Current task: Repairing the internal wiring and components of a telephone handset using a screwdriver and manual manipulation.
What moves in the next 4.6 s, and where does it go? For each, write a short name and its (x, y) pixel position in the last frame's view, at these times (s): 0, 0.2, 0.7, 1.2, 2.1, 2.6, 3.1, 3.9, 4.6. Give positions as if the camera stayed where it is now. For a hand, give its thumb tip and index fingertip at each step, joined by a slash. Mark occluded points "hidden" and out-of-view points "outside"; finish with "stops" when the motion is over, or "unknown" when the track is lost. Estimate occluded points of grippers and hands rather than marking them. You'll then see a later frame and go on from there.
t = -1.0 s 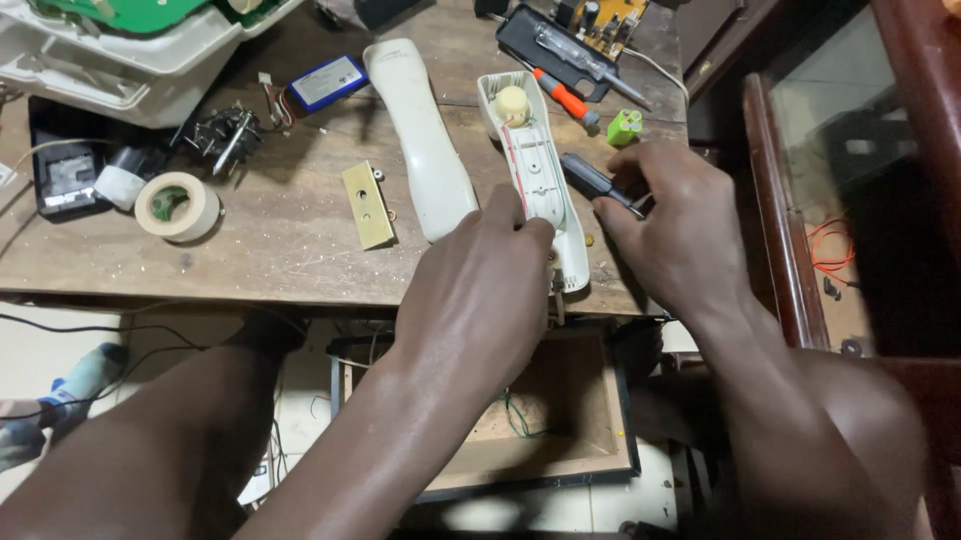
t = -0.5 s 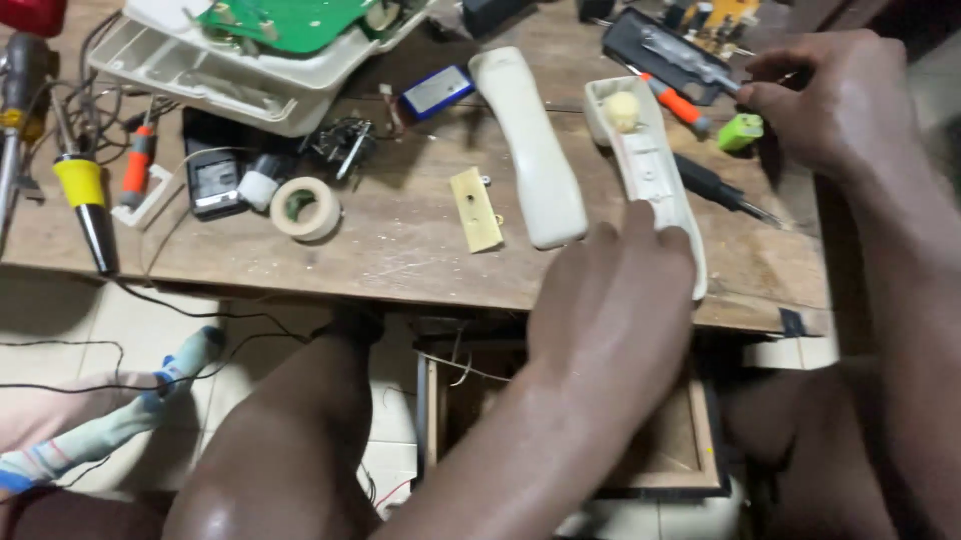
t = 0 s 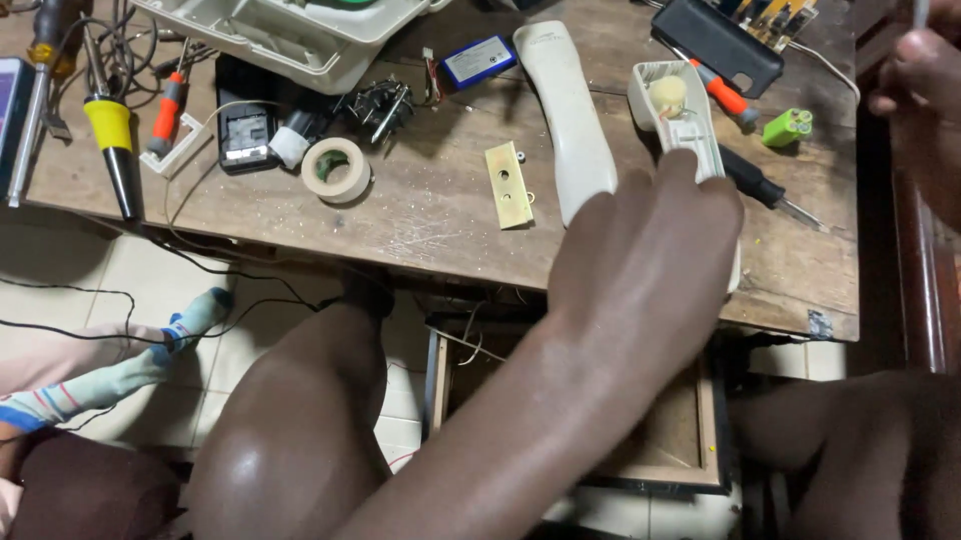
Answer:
clear tester screwdriver: (920, 15) (942, 79) (926, 165) (896, 202) (854, 196) stops
left hand: (671, 237)/(698, 226) (786, 184)/(760, 158) (725, 210)/(758, 188) (638, 247)/(657, 252) (679, 266)/(675, 254) (655, 259)/(668, 262) (656, 253)/(673, 255) (655, 256)/(671, 250) (662, 249)/(674, 246)
right hand: (892, 56)/(895, 29) (864, 168)/(861, 142) (781, 222)/(830, 181) (764, 236)/(797, 208) (743, 231)/(782, 220) (744, 229)/(781, 218) (747, 225)/(772, 222) (747, 232)/(779, 223) (748, 235)/(781, 225)

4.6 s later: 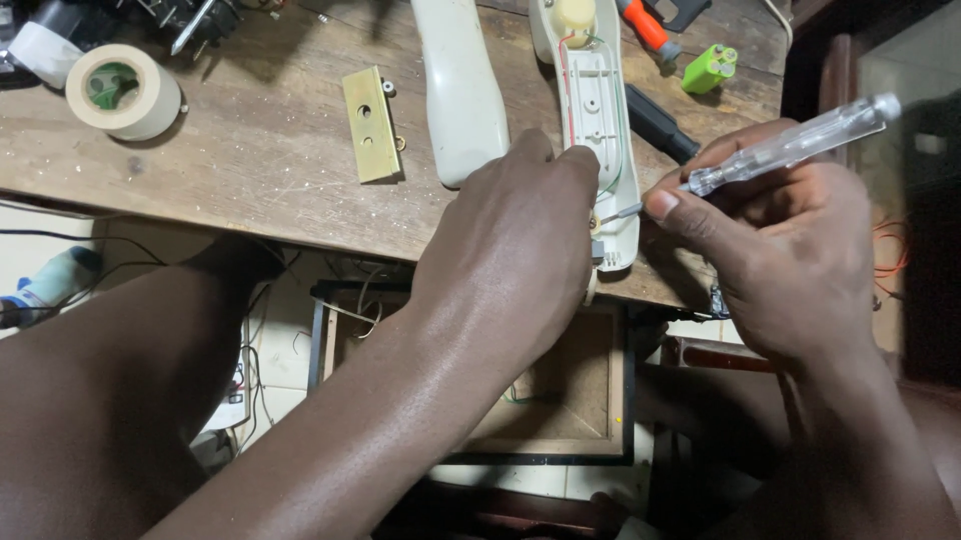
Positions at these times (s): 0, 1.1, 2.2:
clear tester screwdriver: (769, 153) (777, 157) (778, 172)
left hand: (553, 212)/(569, 208) (560, 204)/(567, 221) (580, 197)/(581, 217)

